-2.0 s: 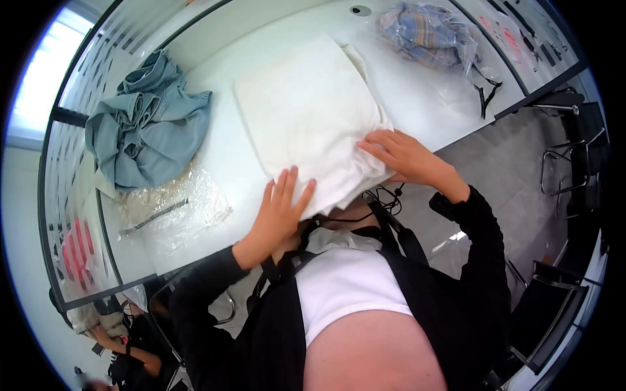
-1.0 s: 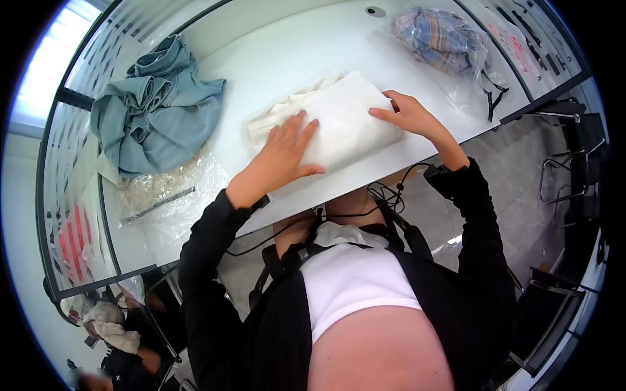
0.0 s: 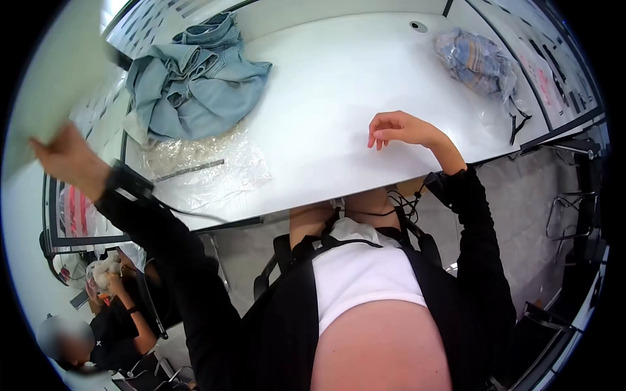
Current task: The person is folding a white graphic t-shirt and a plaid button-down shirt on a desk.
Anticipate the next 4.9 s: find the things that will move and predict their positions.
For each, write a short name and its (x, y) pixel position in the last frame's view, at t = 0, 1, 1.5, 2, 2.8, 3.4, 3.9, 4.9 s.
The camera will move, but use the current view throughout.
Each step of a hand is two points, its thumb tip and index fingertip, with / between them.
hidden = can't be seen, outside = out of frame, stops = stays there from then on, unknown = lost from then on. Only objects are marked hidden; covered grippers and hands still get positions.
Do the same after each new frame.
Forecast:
blue and yellow plaid shirt: (476, 62) (476, 62) (476, 62) (476, 62) (476, 62) (445, 26) (349, 49) (370, 73)
clear plastic bag with black zipper: (483, 80) (483, 80) (483, 80) (483, 80) (485, 74) (457, 37) (369, 44) (171, 79)
cream cloth: (135, 129) (118, 101) (124, 116) (134, 139) stops
left hand: (45, 129)/(48, 108) (81, 89)/(77, 99) (144, 70)/(127, 54) (217, 105)/(216, 74) (194, 108)/(191, 92) (325, 101)/(329, 87) (321, 81)/(316, 51) (208, 93)/(200, 71)
right hand: (377, 135)/(372, 137) (372, 140)/(367, 143) (370, 140)/(366, 142) (422, 121)/(417, 121) (502, 106)/(503, 98) (458, 33)/(464, 28) (402, 62)/(389, 53) (410, 81)/(414, 63)

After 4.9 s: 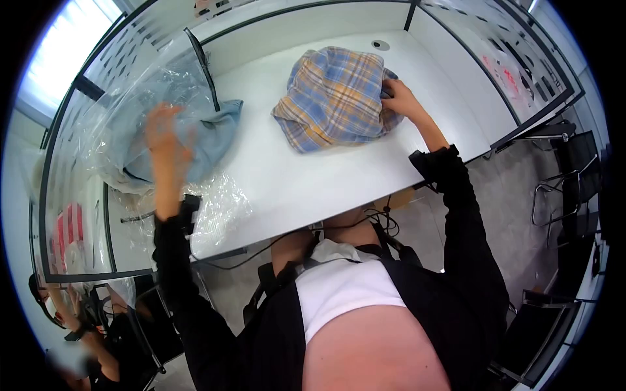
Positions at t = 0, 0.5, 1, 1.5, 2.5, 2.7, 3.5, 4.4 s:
blue and yellow plaid shirt: (337, 98) (344, 102) (295, 104) (286, 114) (311, 164) (306, 175) (321, 125) (318, 156)
clear plastic bag with black zipper: (152, 117) (159, 108) (159, 108) (159, 108) (159, 108) (159, 108) (155, 103) hidden
left hand: (186, 129)/(177, 108) (303, 147)/(291, 103) (255, 103)/(255, 92) (243, 123)/(221, 103) (245, 183)/(231, 154) (293, 162)/(290, 123) (148, 103)/(156, 90) (282, 121)/(289, 97)
right hand: (376, 101)/(379, 82) (381, 101)/(382, 99) (367, 98)/(359, 77) (330, 116)/(326, 83) (376, 132)/(367, 101) (340, 150)/(323, 111) (378, 123)/(365, 94) (355, 107)/(346, 97)

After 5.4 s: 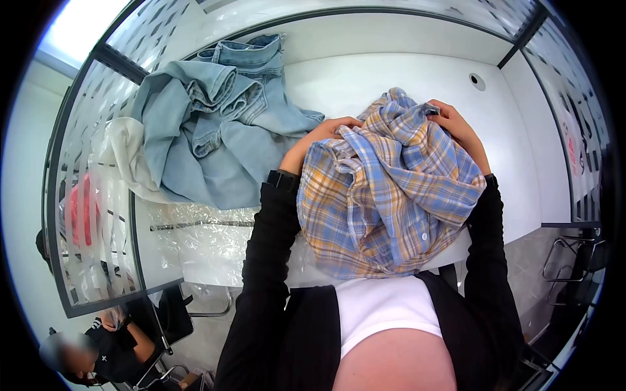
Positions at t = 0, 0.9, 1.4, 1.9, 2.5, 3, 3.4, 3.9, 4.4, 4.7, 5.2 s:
blue and yellow plaid shirt: (386, 186) (384, 190) (388, 203) (389, 214) (388, 210) (388, 206) (388, 206) (388, 206) (388, 206) (382, 195) (378, 192)
left hand: (358, 138)/(364, 129) (324, 137)/(331, 120) (379, 232)/(388, 200) (364, 256)/(377, 226) (363, 257)/(373, 227) unknown
right hand: (426, 117)/(420, 111) (472, 105)/(464, 84) (425, 180)/(418, 170) (416, 207)/(409, 184) (418, 218)/(410, 197) (418, 217)/(410, 197) (421, 220)/(409, 197) (426, 236)/(414, 195) (424, 234)/(413, 195) (414, 234)/(408, 190) (423, 220)/(406, 192)

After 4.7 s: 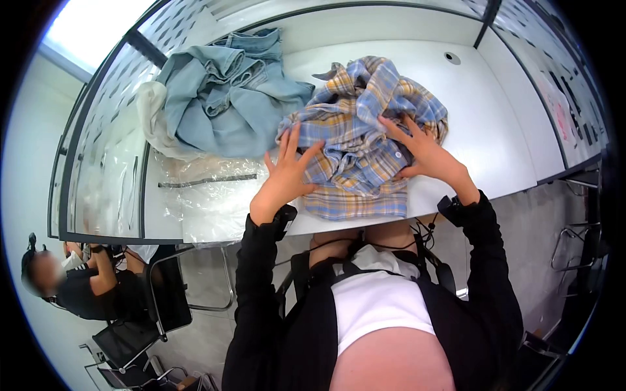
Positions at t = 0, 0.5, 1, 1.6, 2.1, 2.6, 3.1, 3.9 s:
blue and yellow plaid shirt: (362, 135) (360, 137) (364, 139) (366, 140) (368, 140) (314, 125) (336, 137) (348, 146)
left hand: (315, 185)/(322, 148) (309, 186)/(317, 157) (311, 182)/(317, 157) (305, 173)/(315, 157) (304, 166)/(320, 148) (156, 105)/(162, 97) (252, 177)/(256, 121) (313, 176)/(329, 144)
right hand: (399, 174)/(382, 124) (406, 164)/(385, 135) (409, 159)/(391, 137) (416, 154)/(405, 145) (418, 152)/(408, 144) (500, 74)/(499, 66) (396, 174)/(375, 145) (389, 191)/(377, 131)

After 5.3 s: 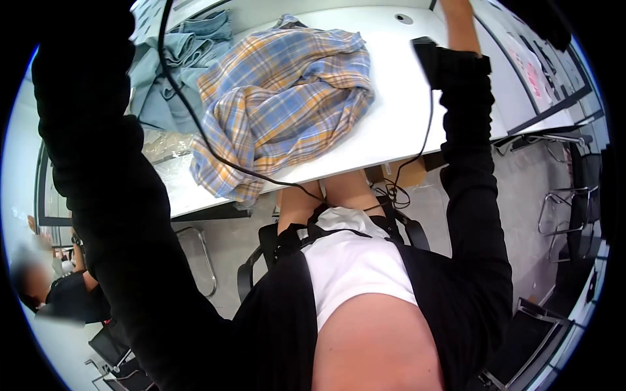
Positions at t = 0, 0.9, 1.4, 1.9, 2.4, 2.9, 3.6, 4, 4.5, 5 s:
blue and yellow plaid shirt: (284, 103) (267, 80) (296, 111) (184, 51) (159, 68) (159, 68) (159, 68) (160, 74) outside (343, 52)
black pants: (538, 22) (436, 37) (436, 37) (435, 44) (393, 56) (366, 81) (313, 42) (367, 69) (452, 46) (452, 46)
left hand: outside (187, 74)/(183, 68) (248, 147)/(246, 80) (130, 67)/(154, 25) (271, 89)/(289, 28) (299, 99)/(290, 46) outside (138, 84)/(113, 62) outside (221, 87)/(223, 61)

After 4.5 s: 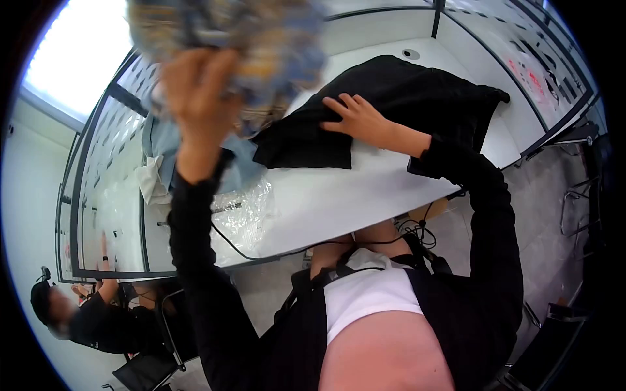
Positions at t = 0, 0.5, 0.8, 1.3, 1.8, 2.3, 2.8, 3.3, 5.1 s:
blue and yellow plaid shirt: (235, 49) (357, 101) (357, 101) (357, 101) (357, 101) (328, 92) (326, 121) (325, 108) (329, 127)
light blue jeans: (166, 147) (166, 147) (166, 147) (234, 127) (216, 124) stops
left hand: (229, 77)/(234, 52) (247, 152)/(246, 127) (148, 112)/(128, 100) (219, 129)/(201, 111) (281, 120)/(273, 82) (209, 90)/(208, 84) (277, 188)/(276, 146) (214, 58)/(213, 45) (207, 18)/(193, 13)
right hand: (339, 127)/(322, 123) (412, 83)/(405, 78) (413, 88)/(407, 80) (416, 108)/(409, 99) (440, 118)/(433, 81) (468, 98)/(468, 100) (381, 165)/(376, 139) (404, 30)/(405, 14) outside

